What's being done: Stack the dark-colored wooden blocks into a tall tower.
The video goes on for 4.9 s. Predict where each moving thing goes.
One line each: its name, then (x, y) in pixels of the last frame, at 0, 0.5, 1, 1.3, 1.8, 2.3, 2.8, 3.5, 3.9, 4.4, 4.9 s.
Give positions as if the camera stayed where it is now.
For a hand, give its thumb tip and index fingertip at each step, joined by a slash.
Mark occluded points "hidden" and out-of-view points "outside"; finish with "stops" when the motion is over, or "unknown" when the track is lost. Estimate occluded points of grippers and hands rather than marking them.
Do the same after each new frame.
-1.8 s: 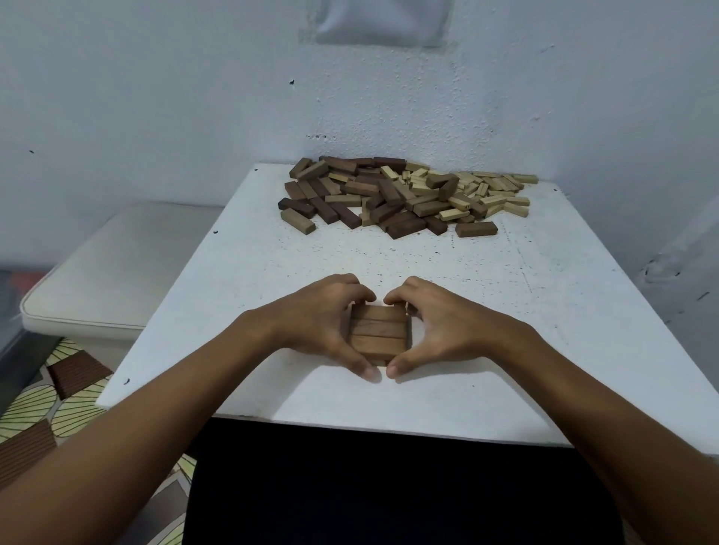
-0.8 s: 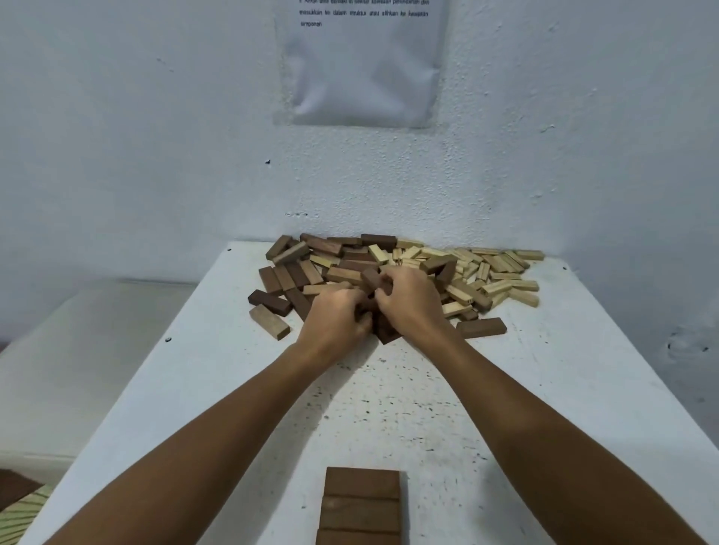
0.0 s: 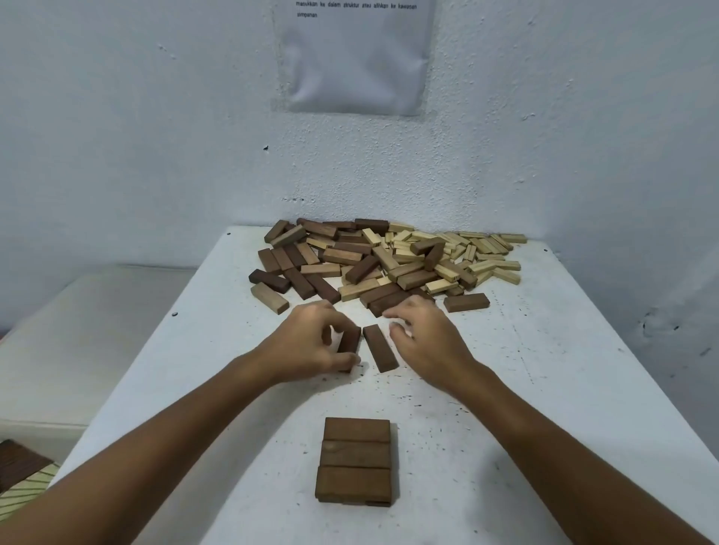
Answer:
dark brown wooden block: (349, 346) (365, 347) (407, 350) (459, 372) (499, 421) (501, 426) (502, 427) (479, 409) (381, 413) (336, 445) (333, 447)
medium brown wooden block: (380, 347) (385, 347) (425, 356) (476, 380) (523, 434) (525, 436) (525, 436) (502, 420) (403, 421) (359, 451) (356, 454)
dark reddish-brown wooden block: (389, 302) (401, 316) (441, 355) (493, 381) (543, 437) (544, 438) (544, 438) (522, 420) (425, 415) (383, 443) (380, 447)
left hand: (363, 356)/(361, 330) (391, 375)/(381, 317) (431, 382)/(425, 333) (476, 408)/(469, 359) (521, 470)/(510, 408) (516, 472)/(517, 389) (518, 468)/(515, 388) (503, 459)/(500, 372) (407, 460)/(402, 366) (356, 490)/(356, 396) (351, 492)/(353, 402)
right hand: (394, 318)/(383, 306) (423, 331)/(398, 318) (462, 370)/(438, 360) (514, 400)/(488, 387) (558, 459)/(535, 447) (529, 475)/(547, 364) (526, 472)/(545, 367) (501, 457)/(507, 348) (405, 463)/(405, 340) (361, 484)/(362, 360) (357, 491)/(358, 366)

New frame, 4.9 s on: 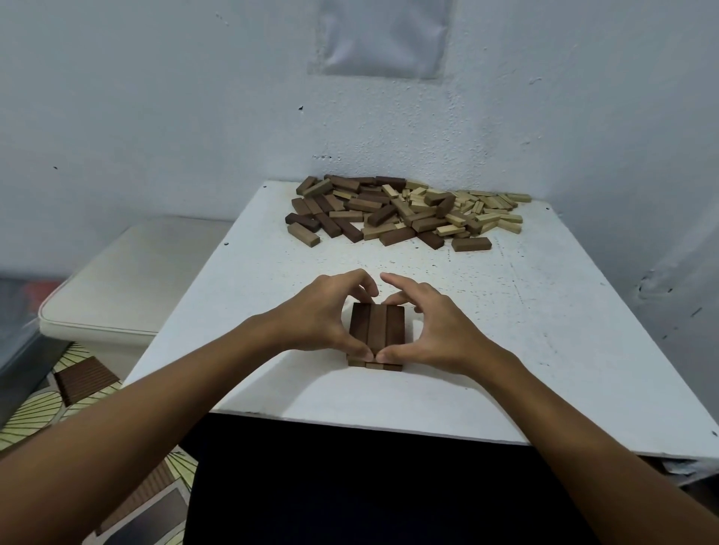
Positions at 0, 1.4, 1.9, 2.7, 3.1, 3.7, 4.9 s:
dark brown wooden block: (359, 326) (359, 327) (359, 328) (359, 328) (359, 328) (358, 341) (358, 341)
dark brown wooden block: (328, 225) (328, 225) (328, 225) (328, 225) (328, 225) (328, 225) (343, 246)
dark brown wooden block: (349, 229) (349, 229) (349, 229) (349, 229) (349, 229) (349, 229) (359, 263)
reddish-brown wooden block: (398, 236) (398, 236) (398, 236) (398, 236) (398, 236) (398, 236) (377, 263)
left hand: (373, 356)/(376, 294) (371, 365)/(380, 295) (375, 365)/(384, 294) (376, 365)/(383, 295) (376, 364)/(382, 294) (366, 293)/(363, 252) (358, 278)/(357, 274)
right hand: (377, 355)/(380, 272) (382, 370)/(391, 270) (380, 369)/(389, 270) (380, 367)/(384, 270) (380, 365)/(383, 272) (395, 286)/(394, 243) (387, 274)/(373, 268)

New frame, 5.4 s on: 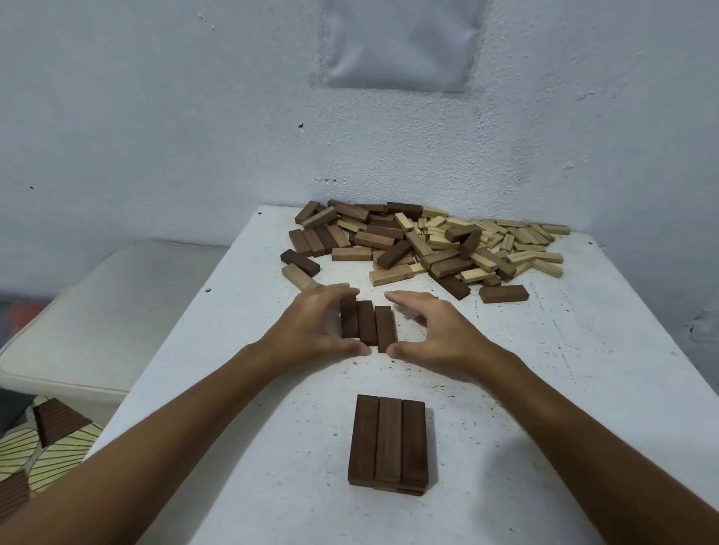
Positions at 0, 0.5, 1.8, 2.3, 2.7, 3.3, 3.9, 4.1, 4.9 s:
dark brown wooden block: (349, 317) (351, 317) (374, 299) (376, 300) (374, 299) (374, 300) (375, 300) (380, 293) (397, 393)
dark brown wooden block: (366, 323) (368, 320) (374, 311) (374, 311) (374, 311) (373, 312) (375, 311) (380, 305) (397, 414)
reddish-brown wooden block: (385, 328) (385, 323) (376, 329) (374, 329) (373, 328) (373, 326) (375, 326) (380, 321) (395, 441)
left hand: (373, 353)/(357, 289) (381, 346)/(366, 288) (345, 264)/(346, 246) (364, 280)/(366, 264) (362, 347)/(360, 277) (363, 336)/(359, 278) (366, 339)/(363, 286) (373, 332)/(369, 280) (386, 469)/(389, 365)
right hand: (385, 347)/(383, 287) (381, 338)/(380, 291) (417, 260)/(404, 256) (388, 278)/(393, 260) (378, 344)/(386, 271) (376, 338)/(390, 267) (377, 338)/(388, 271) (384, 334)/(391, 264) (404, 450)/(415, 347)

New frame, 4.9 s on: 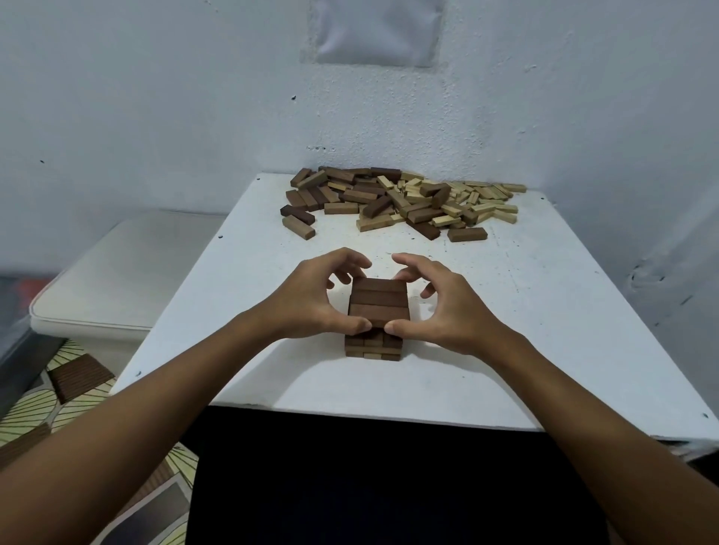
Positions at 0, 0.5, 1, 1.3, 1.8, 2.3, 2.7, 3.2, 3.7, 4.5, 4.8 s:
reddish-brown wooden block: (377, 315) (376, 325) stops
very dark wooden block: (298, 214) (298, 214) (298, 214) (298, 214) (298, 214) (298, 214) (298, 214) (298, 214) (298, 214) (307, 238) (318, 251)
light brown wooden block: (299, 227) (299, 227) (299, 227) (299, 227) (299, 227) (299, 227) (299, 227) (308, 232) (334, 253) stops
tan wooden block: (375, 222) (375, 222) (375, 222) (375, 222) (375, 222) (375, 222) (375, 222) (370, 224) (351, 252) stops
left hand: (371, 323)/(372, 265) (369, 333)/(372, 275) (368, 333)/(371, 276) (368, 335)/(371, 277) (368, 335)/(373, 279) (368, 305)/(368, 269) (355, 253)/(349, 238) (332, 245)/(317, 236) (345, 258)/(350, 245) (307, 250)/(309, 240) (325, 269)/(321, 250)
right hand: (385, 326)/(392, 255) (384, 335)/(388, 264) (382, 336)/(389, 265) (383, 338)/(389, 265) (382, 339)/(389, 264) (393, 300)/(390, 254) (393, 246)/(393, 227) (368, 237)/(369, 217) (371, 251)/(350, 246) (354, 253)/(350, 241) (353, 256)/(343, 243)

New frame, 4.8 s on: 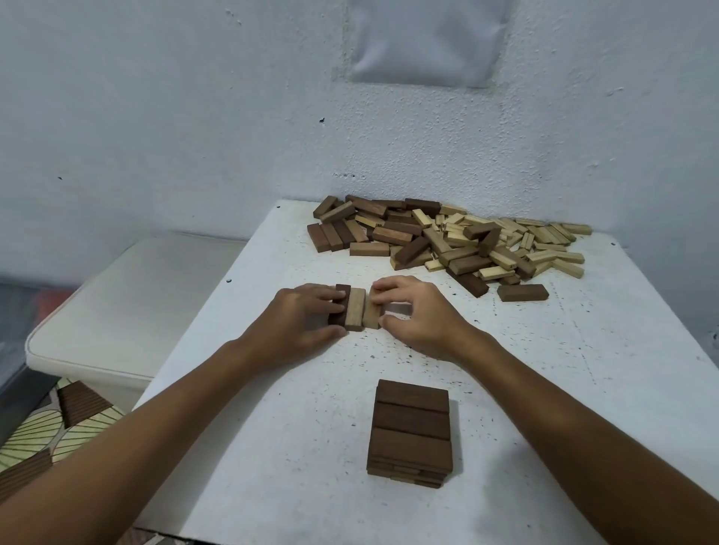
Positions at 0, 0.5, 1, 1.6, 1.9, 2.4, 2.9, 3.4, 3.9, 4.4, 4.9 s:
very dark wooden block: (339, 305) (345, 310) (346, 309) (346, 309) (346, 308) (352, 302) (381, 337) (390, 395) (388, 402) stops
light brown wooden block: (355, 309) (361, 312) (362, 311) (362, 312) (362, 311) (367, 305) (404, 344) (415, 402) (415, 409) stops
tan wooden block: (373, 309) (378, 309) (379, 310) (379, 310) (378, 310) (385, 304) (428, 346) (443, 408) (441, 414) stops
left hand: (347, 332)/(344, 305) (356, 333)/(353, 281) (360, 335)/(356, 266) (363, 335)/(360, 269) (362, 335)/(360, 270) (366, 334)/(364, 268) (404, 391)/(399, 298) (414, 457)/(415, 349) (416, 471)/(417, 357) (411, 464)/(415, 357) (419, 478)/(412, 361)
right hand: (382, 316)/(371, 298) (384, 320)/(374, 286) (371, 335)/(381, 268) (366, 337)/(370, 265) (361, 336)/(366, 262) (372, 331)/(371, 262) (404, 380)/(406, 287) (416, 450)/(416, 338) (415, 457)/(415, 346) (416, 464)/(415, 348) (417, 465)/(413, 342)

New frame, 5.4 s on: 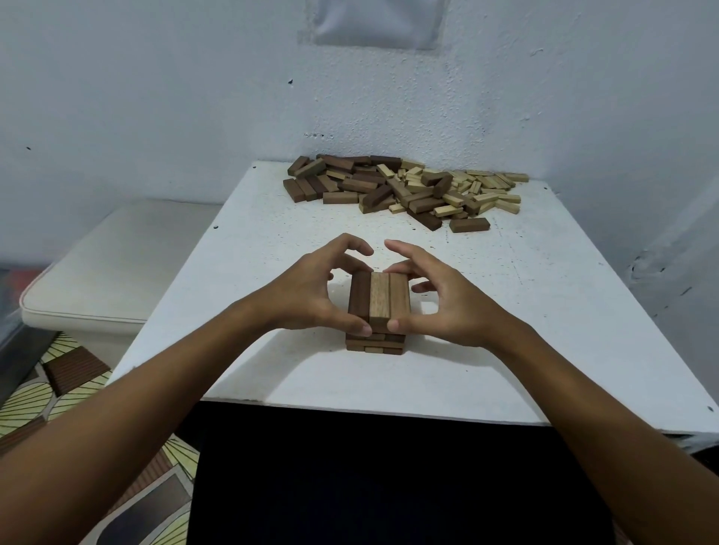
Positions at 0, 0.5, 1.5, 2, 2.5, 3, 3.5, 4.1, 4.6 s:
dark brown wooden block: (377, 196) (377, 196) (377, 196) (377, 196) (377, 196) (379, 194) (384, 228) (393, 239) (386, 244)
dark brown wooden block: (427, 219) (427, 219) (427, 219) (427, 219) (427, 219) (423, 219) (416, 227) (409, 237) (403, 249)
medium brown wooden block: (426, 205) (426, 205) (426, 205) (426, 205) (426, 205) (426, 205) (426, 205) (436, 213) (419, 241)
left hand: (375, 329)/(376, 257) (380, 324)/(378, 256) (361, 344)/(373, 254) (363, 335)/(376, 262) (379, 227)/(374, 220) (378, 216)/(374, 204) (385, 238)/(384, 229) (404, 258)/(414, 215) (401, 264)/(406, 230)
right hand: (386, 325)/(382, 245) (383, 322)/(385, 240) (387, 329)/(385, 242) (385, 318)/(385, 240) (406, 236)/(406, 218) (419, 235)/(419, 219) (409, 247)/(403, 241) (437, 236)/(427, 215) (422, 253)/(417, 219)

